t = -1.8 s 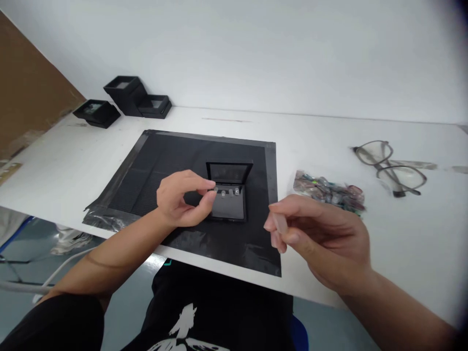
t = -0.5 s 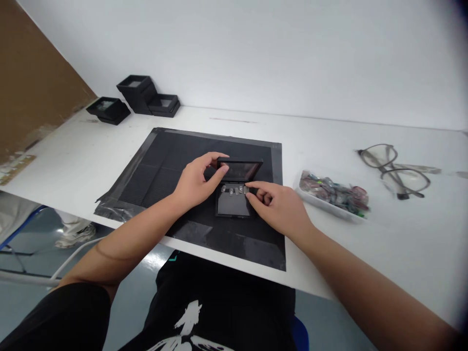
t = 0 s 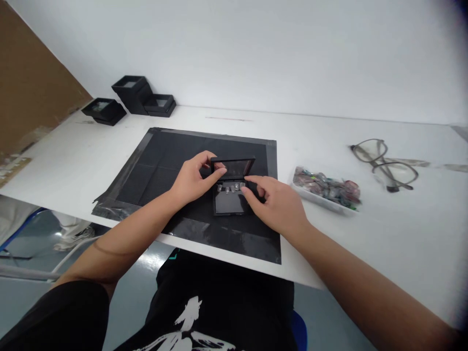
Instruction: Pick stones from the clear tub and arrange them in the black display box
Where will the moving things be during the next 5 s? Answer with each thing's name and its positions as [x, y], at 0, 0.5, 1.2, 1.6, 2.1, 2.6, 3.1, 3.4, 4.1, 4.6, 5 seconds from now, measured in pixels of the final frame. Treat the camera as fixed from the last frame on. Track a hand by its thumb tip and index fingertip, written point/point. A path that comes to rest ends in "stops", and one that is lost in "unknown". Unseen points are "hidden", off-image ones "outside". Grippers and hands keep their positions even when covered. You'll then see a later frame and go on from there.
black hinged display box: [232, 190] [236, 198] [236, 194] [234, 194] [236, 171] [246, 185] [241, 210] [241, 209] [230, 200] [233, 205] [232, 200]
left hand: [225, 169]/[220, 168] [226, 219]/[242, 203] [237, 218]/[251, 200] [235, 218]/[246, 193] [240, 188]/[223, 147] [252, 209]/[251, 170] [241, 256]/[268, 189] [241, 253]/[265, 190] [225, 233]/[251, 172] [223, 198]/[239, 152] [219, 173]/[234, 160]
right hand: [246, 188]/[245, 183] [249, 207]/[251, 212] [243, 214]/[241, 213] [248, 208]/[245, 208] [252, 188]/[267, 162] [248, 196]/[252, 202] [243, 215]/[244, 217] [241, 212]/[246, 220] [234, 202]/[238, 211] [235, 217]/[252, 215] [233, 217]/[259, 215]

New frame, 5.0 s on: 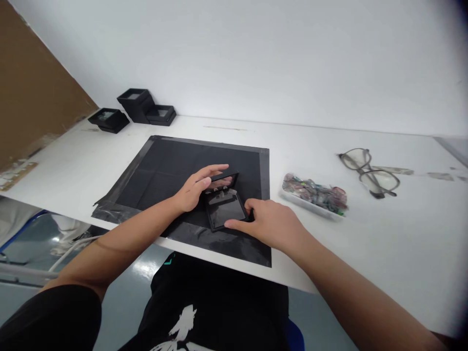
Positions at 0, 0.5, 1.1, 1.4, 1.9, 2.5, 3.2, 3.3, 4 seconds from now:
black hinged display box: [224, 204] [220, 204] [216, 205] [215, 204] [211, 198] [211, 199] [212, 199] stops
left hand: [212, 178]/[227, 167] [215, 180]/[228, 165] [216, 176]/[229, 171] [216, 177]/[224, 165] [214, 212]/[196, 209] [206, 198]/[205, 191] [208, 200]/[210, 191] [209, 199]/[209, 194] [209, 196]/[211, 191]
right hand: [225, 220]/[251, 219] [222, 221]/[225, 187] [226, 204]/[224, 191] [231, 208]/[228, 198] [227, 209]/[225, 196] [222, 210]/[217, 185] [223, 208]/[219, 189] [223, 208]/[219, 191] [236, 205]/[233, 196]

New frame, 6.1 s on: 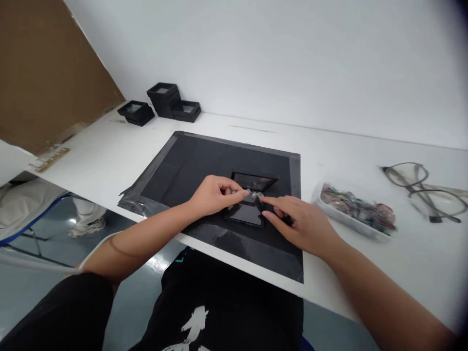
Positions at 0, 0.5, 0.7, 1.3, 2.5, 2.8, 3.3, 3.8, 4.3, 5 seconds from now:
small greyish translucent stone: [247, 193] [261, 229] [263, 223] [262, 216] [259, 205] [250, 207] [249, 214] [254, 219] stops
left hand: [249, 192]/[242, 197] [258, 227]/[244, 247] [262, 224]/[250, 243] [263, 214]/[262, 226] [237, 220]/[239, 192] [235, 221]/[239, 196] [239, 214]/[237, 187] [236, 191]/[241, 188] [242, 190]/[243, 185] [239, 188]/[247, 187]
right hand: [268, 213]/[260, 200] [262, 227]/[267, 214] [265, 224]/[263, 213] [263, 221]/[257, 209] [259, 208]/[255, 201] [250, 211]/[245, 204] [251, 218]/[247, 212] [255, 223]/[249, 216] stops

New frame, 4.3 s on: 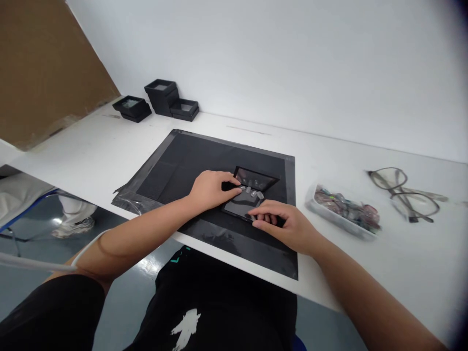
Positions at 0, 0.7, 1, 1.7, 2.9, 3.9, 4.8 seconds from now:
black hinged display box: [247, 195] [247, 195] [247, 195] [247, 195] [247, 195] [252, 201] [261, 210]
small greyish translucent stone: [252, 218] [251, 217] [252, 217] [253, 218] [253, 218] [259, 217] [253, 204]
left hand: [240, 189]/[240, 185] [237, 188]/[244, 187] [247, 196]/[246, 188] [236, 189]/[244, 188] [233, 212]/[237, 193] [241, 233]/[242, 204] [247, 243]/[248, 236]
right hand: [253, 221]/[246, 215] [252, 220]/[246, 215] [253, 220]/[248, 217] [253, 221]/[247, 217] [254, 222]/[247, 218] [260, 219]/[254, 216] [257, 208]/[251, 198]

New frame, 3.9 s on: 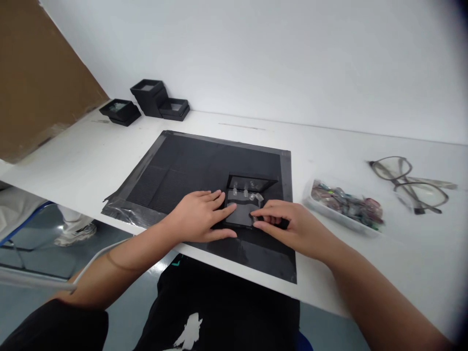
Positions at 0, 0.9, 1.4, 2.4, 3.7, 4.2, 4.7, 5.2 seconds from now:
black hinged display box: [245, 203] [254, 213] stops
small greyish translucent stone: [254, 219] [247, 206] hidden hidden hidden hidden hidden hidden
left hand: [235, 237]/[236, 206] [240, 249]/[242, 240] [240, 223]/[241, 203] [240, 228]/[244, 214] [240, 224]/[242, 208] stops
right hand: [255, 222]/[248, 218] [251, 210]/[245, 200] [253, 215]/[245, 205] [251, 226]/[246, 206] [257, 219]/[248, 208] [258, 214]/[249, 213] [257, 211]/[246, 211] [253, 214]/[247, 209]

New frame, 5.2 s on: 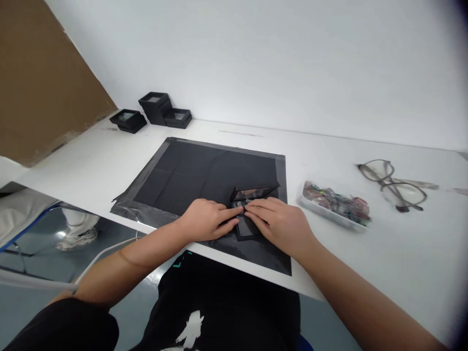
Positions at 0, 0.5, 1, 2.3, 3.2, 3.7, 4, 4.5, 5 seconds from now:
right hand: [250, 212]/[245, 208] [254, 209]/[243, 206] [258, 209]/[247, 209] [249, 234]/[247, 211] [256, 208]/[249, 197] [255, 202]/[249, 198] [252, 201]/[251, 198] [247, 200]/[251, 198] [247, 200]/[250, 198]

